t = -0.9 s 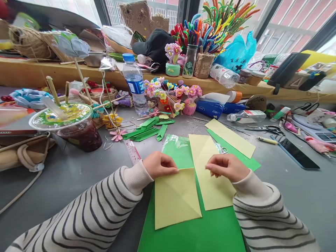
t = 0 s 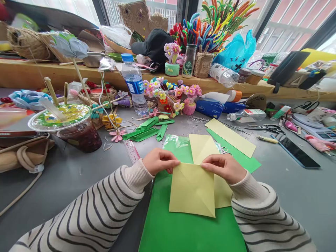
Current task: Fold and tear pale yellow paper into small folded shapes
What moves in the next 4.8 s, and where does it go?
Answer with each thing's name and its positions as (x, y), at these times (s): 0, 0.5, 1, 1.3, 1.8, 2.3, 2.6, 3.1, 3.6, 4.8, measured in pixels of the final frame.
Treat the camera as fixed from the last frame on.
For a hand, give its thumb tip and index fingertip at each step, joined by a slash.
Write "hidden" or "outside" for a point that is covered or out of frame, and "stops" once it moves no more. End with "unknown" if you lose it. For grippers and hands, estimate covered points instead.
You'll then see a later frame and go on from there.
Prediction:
folded pale yellow paper: (193, 190) (193, 199) (189, 191) (189, 188) (190, 195) (193, 200) (197, 197) (193, 202) (187, 191) (190, 191)
left hand: (182, 163)/(179, 167) (187, 168)/(184, 171) (182, 164)/(180, 166) (181, 163)/(178, 165) (185, 169)/(183, 170) (185, 173)/(183, 176) (183, 169)/(181, 173) (187, 172)/(185, 174) (182, 167)/(179, 170) (182, 169)/(179, 171)
right hand: (202, 165)/(202, 169) (194, 170)/(193, 174) (201, 167)/(201, 171) (208, 164)/(208, 169) (195, 170)/(194, 172) (195, 173)/(195, 177) (199, 171)/(199, 175) (195, 173)/(195, 177) (208, 162)/(207, 166) (204, 166)/(203, 170)

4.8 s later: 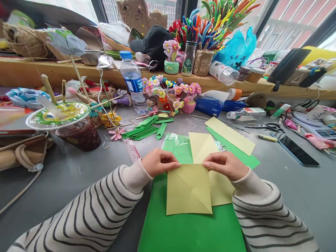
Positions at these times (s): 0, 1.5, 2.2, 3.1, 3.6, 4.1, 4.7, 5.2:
folded pale yellow paper: (189, 189) (187, 187) (185, 188) (189, 190) (194, 180) (197, 165) (185, 154) (187, 160)
left hand: (181, 167)/(178, 169) (181, 164)/(178, 167) (179, 164)/(177, 167) (182, 168)/(180, 170) (185, 174)/(188, 157) (186, 179)/(199, 176) (181, 154)/(184, 151) (189, 165)/(188, 154)
right hand: (204, 164)/(203, 168) (206, 157)/(204, 159) (202, 165)/(201, 168) (196, 169)/(195, 171) (203, 160)/(202, 163) (212, 149)/(208, 150) (196, 165)/(191, 145) (192, 188)/(186, 151)

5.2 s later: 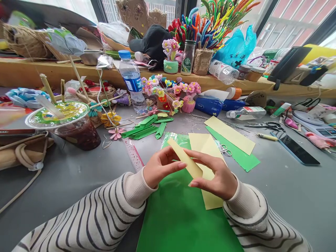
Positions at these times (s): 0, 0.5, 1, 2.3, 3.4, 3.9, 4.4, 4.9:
folded pale yellow paper: (186, 159) (181, 157) (181, 161) (193, 147) (182, 180) (186, 176) (187, 180) (186, 176)
left hand: (187, 164)/(186, 153) (187, 167)/(184, 154) (187, 168)/(181, 155) (165, 141)/(162, 138) (177, 163)/(176, 163) (179, 159)/(176, 163) (178, 158)/(177, 163) (177, 158)/(175, 160)
right hand: (190, 187)/(184, 150) (190, 184)/(181, 155) (192, 180)/(179, 154) (214, 144)/(212, 144) (204, 163)/(204, 165) (203, 154)/(203, 158) (203, 154)/(208, 161) (203, 153)/(207, 159)

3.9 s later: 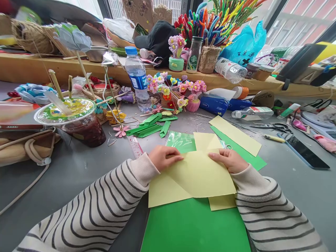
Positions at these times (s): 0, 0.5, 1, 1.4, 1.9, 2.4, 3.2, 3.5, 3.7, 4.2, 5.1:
folded pale yellow paper: (191, 176) (192, 179) (191, 175) (191, 177) (192, 178) (192, 178) (190, 177) (190, 178) (189, 177) (191, 177) (187, 188)
left hand: (184, 158)/(180, 162) (183, 157)/(182, 162) (182, 157)/(179, 159) (187, 167)/(179, 158) (184, 162)/(180, 160) (183, 158)/(181, 159) (181, 157)/(180, 159) (181, 156)/(180, 158) (181, 156)/(180, 158) (182, 157)/(182, 158) (185, 164)/(185, 165)
right hand: (208, 154)/(208, 158) (209, 154)/(214, 161) (209, 153)/(212, 159) (210, 154)/(212, 159) (207, 156)/(208, 161) (208, 155)/(208, 159) (208, 156)/(206, 158) (208, 157)/(205, 157) (207, 157)/(204, 156) (208, 154)/(208, 158) (190, 163)/(188, 165)

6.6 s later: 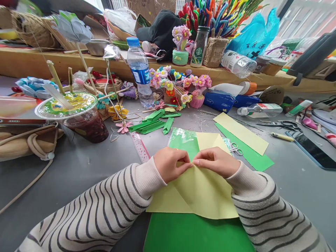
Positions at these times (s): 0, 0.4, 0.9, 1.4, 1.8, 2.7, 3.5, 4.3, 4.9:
folded pale yellow paper: (193, 189) (193, 189) (193, 189) (193, 189) (193, 189) (194, 186) (195, 180) (196, 182) (197, 182)
flat pale yellow paper sheet: (211, 142) (211, 142) (211, 142) (211, 142) (211, 142) (211, 142) (217, 178) (217, 179) (216, 182)
right hand: (194, 162)/(193, 166) (194, 162)/(193, 167) (194, 164)/(193, 168) (195, 163)/(193, 168) (195, 163)/(193, 168) (199, 162)/(197, 164) (214, 157)/(212, 159) (214, 157)/(215, 160) (214, 156)/(215, 161)

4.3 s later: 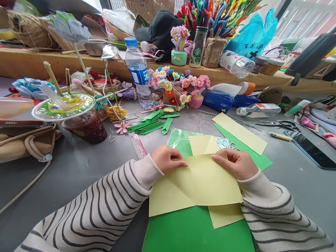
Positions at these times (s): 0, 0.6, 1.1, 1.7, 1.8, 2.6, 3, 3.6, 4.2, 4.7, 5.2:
folded pale yellow paper: (195, 182) (196, 183) (195, 183) (196, 181) (196, 181) (195, 175) (198, 162) (197, 162) (197, 159) (198, 161) (199, 158)
flat pale yellow paper sheet: (215, 180) (215, 183) (219, 194) stops
left hand: (189, 165)/(183, 165) (188, 166)/(183, 166) (189, 165)/(183, 166) (189, 164)/(184, 164) (189, 164)/(184, 164) (185, 158)/(181, 155) (180, 149)/(177, 148) (180, 148)/(177, 147) (179, 147)/(176, 147) (178, 147)/(177, 147) (180, 149)/(179, 147)
right hand: (212, 157)/(214, 161) (213, 156)/(213, 162) (213, 155)/(215, 162) (212, 155)/(214, 161) (213, 155)/(215, 161) (215, 153)/(217, 157) (222, 147)/(221, 149) (219, 148)/(221, 151) (221, 147)/(220, 151) (219, 149)/(218, 152) (220, 148)/(220, 149)

